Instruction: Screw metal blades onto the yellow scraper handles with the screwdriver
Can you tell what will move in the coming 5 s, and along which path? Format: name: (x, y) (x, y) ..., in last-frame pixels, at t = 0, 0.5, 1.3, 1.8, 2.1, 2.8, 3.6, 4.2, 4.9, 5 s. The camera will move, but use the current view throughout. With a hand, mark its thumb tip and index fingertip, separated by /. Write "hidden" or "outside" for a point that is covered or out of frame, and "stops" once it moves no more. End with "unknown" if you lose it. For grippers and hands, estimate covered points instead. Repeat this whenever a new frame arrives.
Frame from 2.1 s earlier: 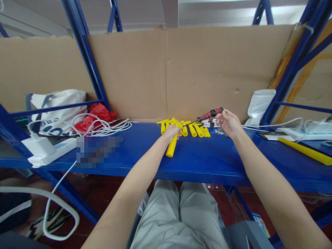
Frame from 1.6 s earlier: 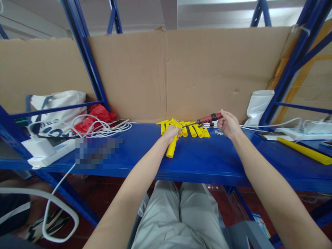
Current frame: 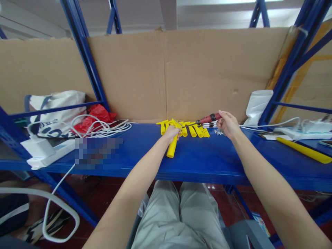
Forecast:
red and black screwdriver: (206, 120) (206, 120) (206, 119) (209, 121) (204, 127) (189, 138) stops
yellow scraper handle: (174, 140) (174, 140) (174, 140) (174, 140) (174, 140) (177, 139) (187, 128) stops
left hand: (181, 131)/(181, 130) (181, 131)/(181, 130) (181, 130)/(180, 130) (180, 130)/(180, 129) (181, 129)/(181, 129) (184, 132)/(186, 123) (185, 134)/(191, 129) stops
right hand: (218, 110)/(220, 114) (218, 109)/(217, 115) (217, 110)/(221, 117) (218, 110)/(225, 117) (210, 115)/(217, 120) (195, 138)/(199, 139) unknown

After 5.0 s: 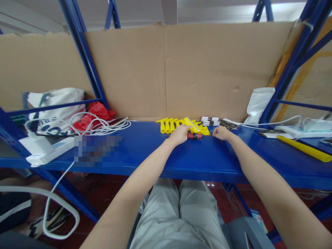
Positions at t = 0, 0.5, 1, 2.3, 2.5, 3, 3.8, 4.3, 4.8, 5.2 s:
yellow scraper handle: (189, 127) (194, 125) (193, 125) (193, 126) (193, 126) (186, 125) (183, 135) (183, 136) (186, 138) (186, 139)
left hand: (185, 133)/(192, 128) (189, 133)/(198, 129) (188, 132)/(196, 128) (186, 132)/(195, 124) (185, 134)/(197, 125) (184, 129)/(193, 116) (190, 130)/(186, 115) (190, 132)/(188, 118) (193, 136)/(195, 121) (194, 138)/(196, 122)
right hand: (214, 134)/(212, 136) (197, 127)/(199, 129) (197, 128)/(198, 130) (198, 125)/(199, 129) (197, 125)/(199, 129) (212, 121)/(208, 121) (219, 132)/(216, 134) (219, 132)/(216, 134) (201, 124)/(205, 122) (197, 125)/(201, 123)

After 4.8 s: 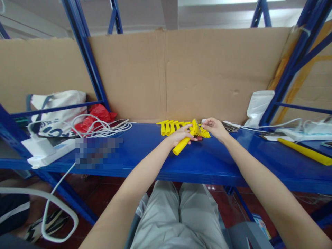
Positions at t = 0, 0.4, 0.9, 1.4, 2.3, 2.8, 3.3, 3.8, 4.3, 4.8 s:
red and black screwdriver: (197, 139) (197, 139) (197, 139) (191, 138) (205, 125) (219, 116) (218, 117) (218, 117) (218, 117) (212, 116)
yellow scraper handle: (186, 140) (187, 142) (187, 141) (183, 137) (181, 136) (183, 139) stops
left hand: (194, 138)/(195, 124) (195, 141)/(196, 125) (195, 140)/(197, 124) (190, 132)/(189, 121) (185, 130)/(184, 120) (189, 135)/(190, 124) (190, 136)/(191, 125) (190, 135)/(190, 125) (191, 136)/(192, 125) (187, 133)/(187, 123)
right hand: (201, 126)/(205, 124) (197, 128)/(202, 126) (197, 127)/(202, 125) (195, 136)/(199, 137) (212, 114)/(215, 118) (237, 105)/(231, 110) (235, 106)/(230, 111) (235, 106)/(233, 112) (235, 106)/(234, 112) (226, 109)/(228, 108)

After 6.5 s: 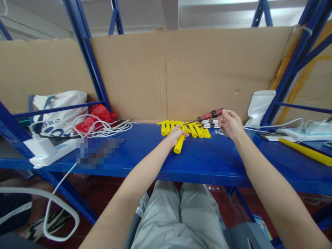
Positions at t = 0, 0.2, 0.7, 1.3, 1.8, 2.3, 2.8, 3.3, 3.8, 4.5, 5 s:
red and black screwdriver: (207, 116) (208, 118) (207, 116) (207, 116) (208, 118) (207, 117) (208, 117) (208, 117) (208, 116) (209, 118) (213, 124)

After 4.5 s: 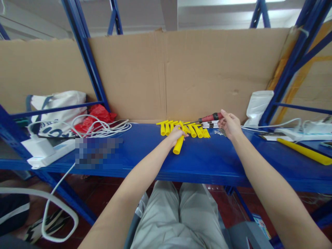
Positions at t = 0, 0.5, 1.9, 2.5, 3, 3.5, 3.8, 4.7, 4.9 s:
red and black screwdriver: (207, 118) (212, 124) (195, 139) stops
black and white packaging card: hidden hidden hidden (232, 125) (229, 126) (232, 123) (236, 117) (191, 124) (191, 126)
left hand: (190, 134)/(184, 125) (189, 131)/(182, 121) (184, 135)/(187, 130) (184, 135)/(187, 130) (185, 135)/(187, 130) (184, 134)/(188, 130) (183, 133)/(187, 129) (178, 124)/(179, 121) (180, 125)/(183, 123)
right hand: (221, 108)/(226, 117) (222, 111)/(227, 117) (208, 136)/(209, 138) (232, 129)/(234, 126) (226, 130)/(230, 127) (232, 125)/(238, 120) (242, 118)/(244, 114) (201, 126)/(193, 125) (202, 128)/(192, 125)

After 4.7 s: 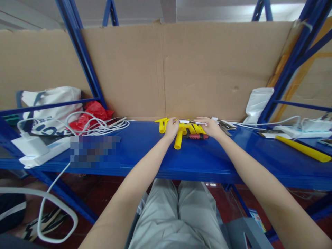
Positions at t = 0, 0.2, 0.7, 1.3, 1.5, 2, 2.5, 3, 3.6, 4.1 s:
yellow scraper handle: (179, 137) (179, 137) (179, 137) (179, 137) (179, 137) (173, 128) (171, 127) (174, 123) (191, 131) (196, 132)
black and white packaging card: (190, 122) (190, 123) (188, 125) (193, 117) (195, 115) (194, 115) (189, 123) (185, 126) (186, 120) (189, 114)
left hand: (177, 121)/(178, 118) (179, 122)/(182, 120) (179, 128)/(181, 125) (181, 130)/(178, 127) (184, 133)/(179, 129) (174, 121)/(174, 119) (167, 119)/(169, 120) (172, 117)/(173, 118) (182, 122)/(182, 122) (181, 113)/(186, 117)
right hand: (200, 124)/(192, 122) (201, 125)/(191, 123) (197, 131)/(193, 128) (200, 116)/(203, 123) (201, 114)/(204, 121) (201, 115)/(205, 121) (198, 121)/(203, 125) (193, 122)/(198, 126) (193, 120)/(197, 124) (197, 118)/(198, 119)

